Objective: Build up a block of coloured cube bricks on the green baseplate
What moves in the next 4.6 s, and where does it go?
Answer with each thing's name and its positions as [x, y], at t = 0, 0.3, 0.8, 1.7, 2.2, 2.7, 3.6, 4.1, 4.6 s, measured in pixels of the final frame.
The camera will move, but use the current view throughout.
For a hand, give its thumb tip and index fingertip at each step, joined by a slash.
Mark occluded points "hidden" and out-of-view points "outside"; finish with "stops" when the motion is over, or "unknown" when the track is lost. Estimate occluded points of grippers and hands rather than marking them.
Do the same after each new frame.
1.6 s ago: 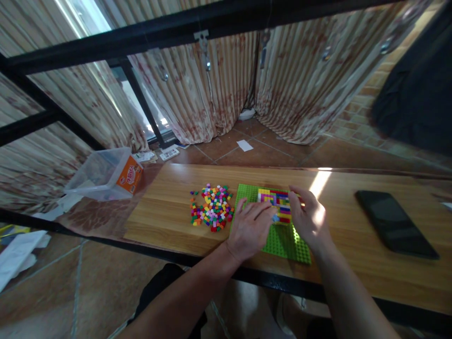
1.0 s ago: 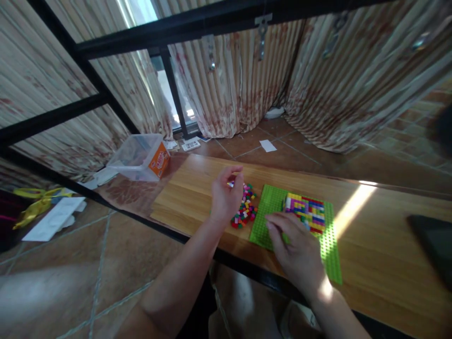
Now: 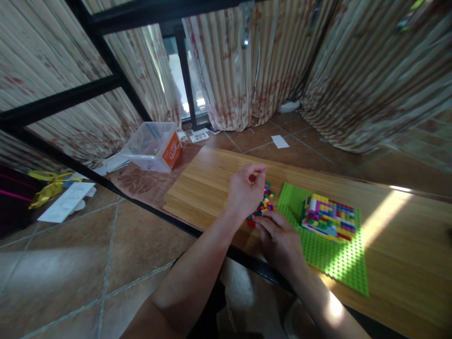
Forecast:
red cube brick: hidden hidden [274, 216] [340, 230] [337, 228] [338, 229] hidden hidden hidden
magenta cube brick: hidden hidden hidden hidden hidden hidden hidden [258, 221] [317, 215]
left hand: [262, 173]/[268, 171] [263, 175]/[269, 172] [268, 178]/[273, 175] [297, 207]/[304, 207] [302, 216]/[307, 215] [301, 217]/[307, 215] [268, 181]/[273, 181] [267, 182]/[273, 183] [271, 186]/[277, 187]
right hand: [258, 223]/[252, 220] [252, 223]/[246, 222] [279, 220]/[271, 216] [351, 233]/[344, 234] [340, 229]/[339, 226] [339, 229]/[342, 229] [272, 226]/[266, 224] [262, 222]/[257, 222] [325, 223]/[320, 219]

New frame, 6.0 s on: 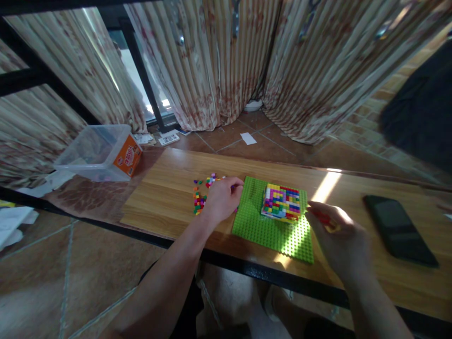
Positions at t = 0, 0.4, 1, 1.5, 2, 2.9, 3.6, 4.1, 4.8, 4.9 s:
left hand: [239, 187]/[244, 188] [239, 187]/[244, 188] [240, 187]/[244, 188] [235, 184]/[240, 185] [232, 182]/[237, 183] [231, 183]/[236, 184] [238, 187]/[243, 188] [245, 191]/[250, 193] [264, 204]/[267, 202] [265, 203]/[267, 201]
right hand: [307, 214]/[307, 207] [295, 207]/[298, 204] [292, 207]/[295, 204] [305, 206]/[301, 201] [231, 224]/[227, 220] [226, 218]/[220, 221] [304, 215]/[303, 212] [298, 218]/[298, 219] stops

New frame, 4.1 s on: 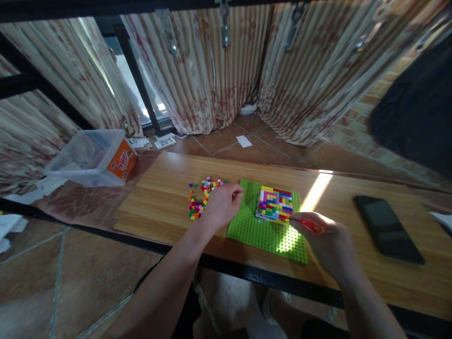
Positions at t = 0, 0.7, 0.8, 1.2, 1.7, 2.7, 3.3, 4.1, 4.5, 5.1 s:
green baseplate with multicoloured brick block: [268, 218] [268, 218] [268, 218] [268, 218] [288, 225] [281, 226] [271, 226] stops
purple cube brick: hidden hidden hidden hidden hidden hidden hidden [235, 190] [254, 190] [257, 192]
left hand: [239, 194]/[245, 196] [258, 206]/[261, 205] [259, 206]/[261, 203] [259, 205]/[262, 198] [294, 252]/[292, 229] [254, 226]/[265, 213] [207, 193]/[218, 188] [232, 193]/[236, 193] [249, 192]/[258, 188] [254, 192]/[260, 193]
right hand: [291, 220]/[291, 220] [289, 220]/[291, 223] [289, 219]/[291, 223] [306, 204]/[303, 200] [310, 196]/[304, 193] [297, 182]/[281, 185] [296, 182]/[284, 186] [295, 181]/[284, 184] [288, 183]/[281, 186] [286, 184]/[278, 187]

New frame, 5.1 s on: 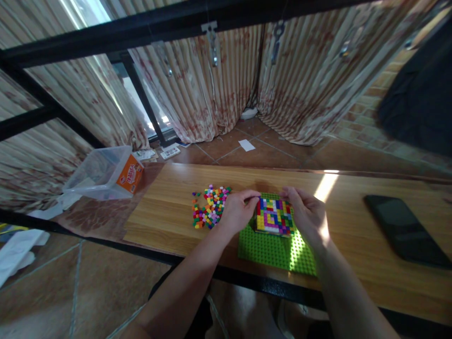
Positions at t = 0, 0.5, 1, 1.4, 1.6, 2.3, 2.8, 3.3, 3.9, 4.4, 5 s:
pink cube brick: hidden hidden hidden hidden hidden hidden hidden [244, 193] [265, 198] [276, 196] [261, 197]
green cube brick: hidden hidden hidden hidden hidden hidden hidden hidden [258, 194] [249, 193] [248, 194]
left hand: [257, 198]/[263, 198] [257, 200]/[263, 199] [259, 200]/[265, 199] [234, 195]/[239, 186] [221, 188]/[224, 183] [229, 191]/[232, 186] [230, 192]/[231, 193] [244, 184]/[242, 187] [268, 199]/[265, 197] [260, 194]/[257, 197] [256, 196]/[255, 197]
right hand: [288, 188]/[281, 191] [285, 190]/[280, 192] [284, 191]/[279, 193] [283, 192]/[279, 194] [282, 193]/[278, 194] [278, 197]/[276, 196] [278, 198]/[276, 196] [280, 196]/[277, 192] [267, 202]/[263, 199] [278, 199]/[273, 198] [263, 198]/[258, 200]

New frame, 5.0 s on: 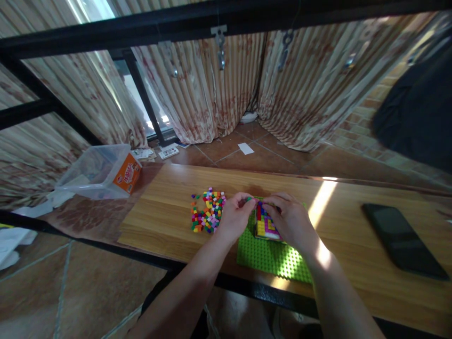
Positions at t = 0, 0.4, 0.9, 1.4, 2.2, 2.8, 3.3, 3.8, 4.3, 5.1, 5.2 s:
green cube brick: [249, 199] [249, 199] [250, 200] [255, 198] [264, 202] [268, 205] [265, 204] [266, 204] hidden hidden hidden
green cube brick: hidden hidden hidden hidden hidden hidden [253, 200] [253, 200] [262, 201] [272, 204] [272, 204]
left hand: [257, 201]/[256, 202] [256, 201]/[255, 203] [258, 203]/[258, 203] [259, 201]/[260, 197] [265, 206]/[263, 205] [252, 202]/[252, 201] [253, 203]/[254, 203] [252, 203]/[253, 202] [261, 203]/[263, 201] [257, 208]/[260, 201] [258, 209]/[263, 202]
right hand: [264, 204]/[259, 205] [263, 202]/[257, 203] [263, 202]/[257, 204] [266, 202]/[265, 198] [271, 202]/[266, 202] [270, 203]/[265, 205] [267, 203]/[262, 206] [266, 205]/[262, 205] [263, 204]/[260, 202] [275, 205]/[271, 206] [274, 206]/[271, 206]

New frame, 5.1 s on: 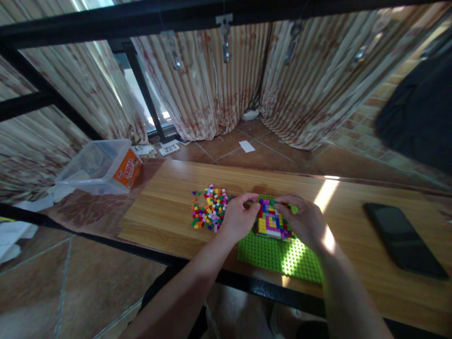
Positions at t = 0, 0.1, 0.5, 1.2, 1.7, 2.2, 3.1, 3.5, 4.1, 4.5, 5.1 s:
green cube brick: hidden hidden hidden hidden hidden hidden hidden [261, 213] [284, 202] [280, 202] [278, 203]
left hand: [258, 205]/[262, 198] [259, 206]/[264, 200] [260, 207]/[265, 200] [259, 208]/[264, 201] [218, 191]/[224, 188] [220, 200]/[222, 200] [228, 200]/[232, 197] [263, 214]/[260, 209] [256, 205]/[258, 206] [258, 210]/[263, 204] [259, 211]/[264, 204]
right hand: [276, 203]/[273, 204] [276, 203]/[272, 204] [274, 202]/[271, 203] [274, 202]/[270, 203] [281, 202]/[281, 197] [282, 202]/[280, 200] [285, 199]/[282, 196] [265, 215]/[258, 211] [287, 203]/[284, 201] [283, 203]/[278, 204] [281, 203]/[276, 203]

